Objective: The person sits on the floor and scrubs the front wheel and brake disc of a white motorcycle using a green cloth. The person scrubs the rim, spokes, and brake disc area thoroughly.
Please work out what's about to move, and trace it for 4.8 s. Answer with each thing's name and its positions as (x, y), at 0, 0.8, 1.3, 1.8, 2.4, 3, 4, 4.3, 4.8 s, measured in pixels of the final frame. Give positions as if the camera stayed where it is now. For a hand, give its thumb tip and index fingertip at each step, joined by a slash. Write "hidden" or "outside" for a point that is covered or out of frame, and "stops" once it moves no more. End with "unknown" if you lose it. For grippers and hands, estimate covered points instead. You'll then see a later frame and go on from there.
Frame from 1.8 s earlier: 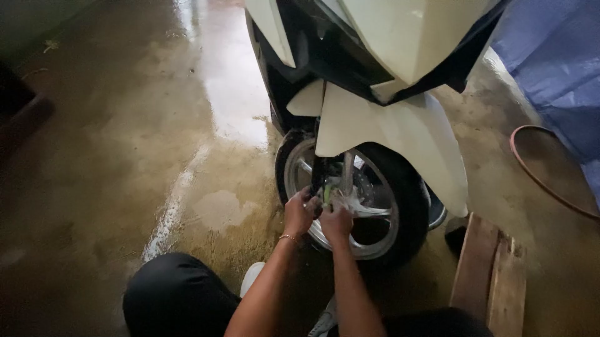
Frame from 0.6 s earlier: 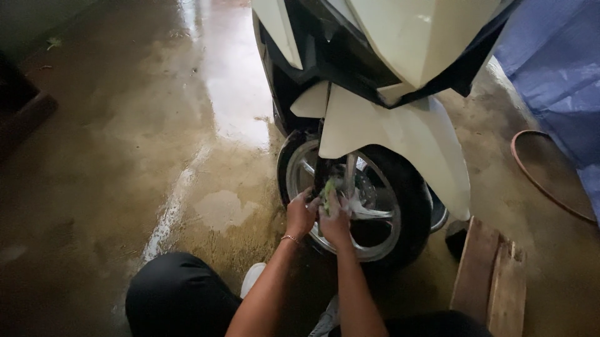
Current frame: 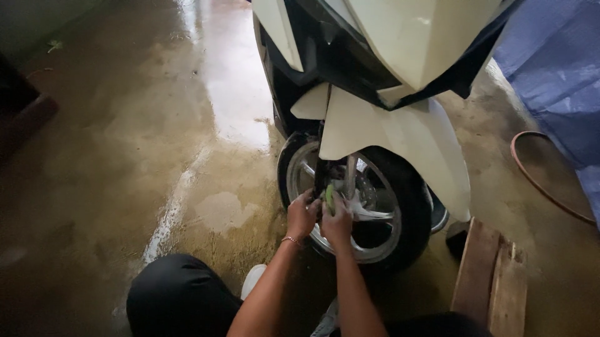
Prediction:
green cleaning cloth: (330, 198) (333, 202) (328, 200) (330, 201) (330, 203) (337, 205) (337, 208) stops
right hand: (323, 198)/(333, 187) (325, 206)/(333, 201) (319, 205)/(329, 190) (322, 202)/(328, 196) (326, 200)/(329, 193) (335, 205)/(343, 192) (334, 207)/(342, 204) (328, 203)/(336, 194) (326, 205)/(333, 204)

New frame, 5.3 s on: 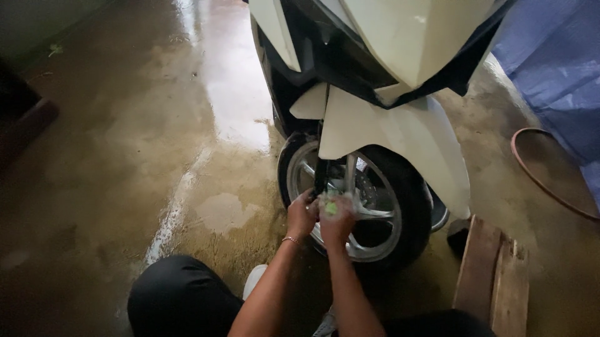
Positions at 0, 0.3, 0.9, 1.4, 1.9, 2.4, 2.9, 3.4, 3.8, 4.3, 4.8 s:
green cleaning cloth: (331, 207) (328, 197) (328, 202) (330, 202) (335, 208) (335, 207) (332, 212) (329, 218) (330, 221) (335, 216) (335, 219)
right hand: (323, 200)/(330, 197) (327, 204)/(330, 191) (323, 205)/(339, 200) (327, 208)/(334, 202) (340, 210)/(349, 205) (338, 200)/(347, 196) (337, 208)/(352, 206) (337, 215)/(345, 215) (332, 213)/(329, 213) (331, 219)/(342, 217) (327, 213)/(338, 214)

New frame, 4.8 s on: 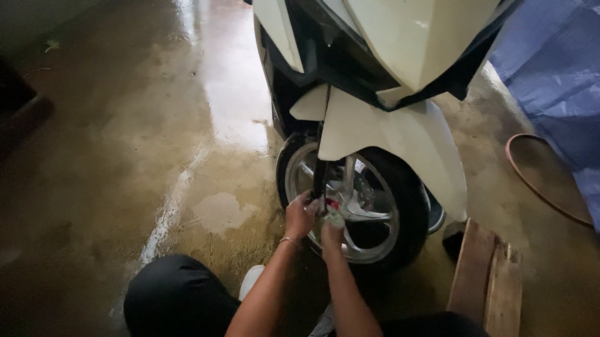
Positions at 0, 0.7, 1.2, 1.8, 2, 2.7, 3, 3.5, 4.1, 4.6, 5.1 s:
green cleaning cloth: (333, 219) (332, 211) (329, 202) (328, 201) (329, 201) (329, 200) (328, 202) (329, 202) (327, 194) (329, 193) (327, 200)
right hand: (325, 213)/(335, 215) (353, 204)/(346, 199) (341, 204)/(342, 203) (330, 205)/(341, 190) (330, 203)/(341, 192) (339, 205)/(340, 198) (332, 206)/(334, 196) (338, 204)/(345, 193) (328, 203)/(338, 179) (334, 207)/(333, 206) (331, 210)/(334, 194)

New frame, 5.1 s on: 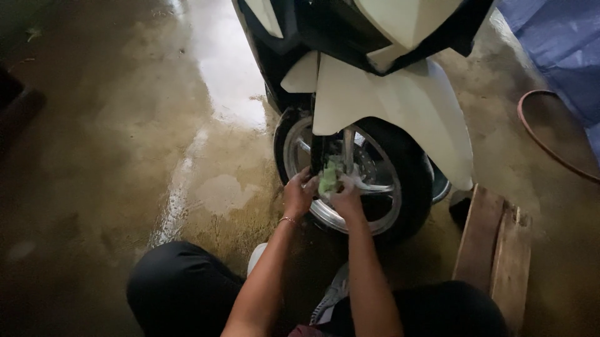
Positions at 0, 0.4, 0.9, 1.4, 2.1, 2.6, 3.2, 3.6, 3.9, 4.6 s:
right hand: (333, 189)/(335, 173) (325, 183)/(331, 172) (324, 184)/(339, 174) (325, 183)/(329, 181) (331, 179)/(332, 194) (334, 182)/(345, 175) (328, 185)/(334, 167) (333, 187)/(334, 185) (338, 193)/(336, 180) (339, 188)/(340, 178)

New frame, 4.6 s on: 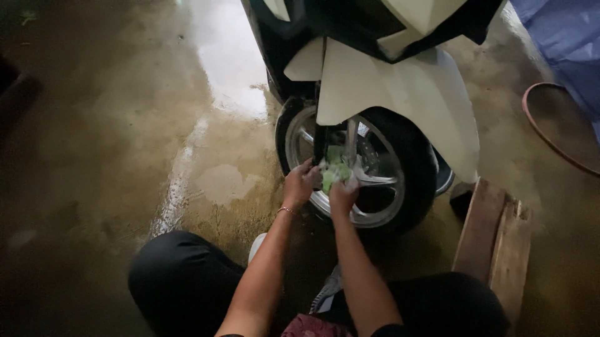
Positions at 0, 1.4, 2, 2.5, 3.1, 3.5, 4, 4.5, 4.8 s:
green cleaning cloth: (335, 170) (335, 172) (350, 175) (339, 170) (338, 173) (338, 192) (353, 172) (349, 174) (359, 178)
right hand: (342, 181)/(342, 171) (331, 187)/(335, 179) (355, 179)/(366, 169) (349, 176)/(350, 170) (337, 174)/(346, 166) (334, 185)/(344, 185) (363, 170)/(365, 157) (346, 177)/(361, 168) (360, 185)/(376, 177)

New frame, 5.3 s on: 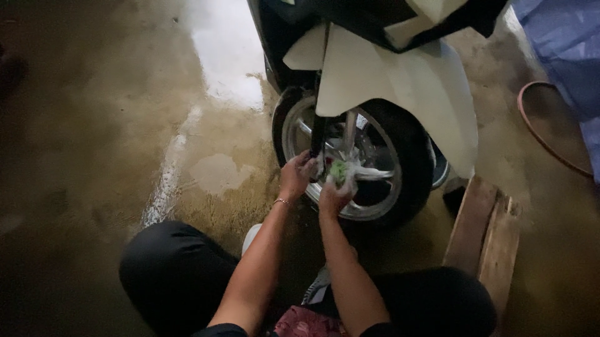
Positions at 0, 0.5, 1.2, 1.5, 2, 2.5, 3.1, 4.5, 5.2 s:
green cleaning cloth: (338, 171) (339, 179) (330, 157) (330, 155) (330, 168) (324, 162) (321, 162) (324, 174) (324, 169)
right hand: (333, 172)/(351, 168) (351, 172)/(352, 174) (329, 161)/(330, 159) (333, 157)/(330, 170) (333, 176)/(343, 161) (323, 167)/(320, 173) (318, 163)/(336, 153) (324, 174)/(327, 173) (322, 173)/(331, 159)

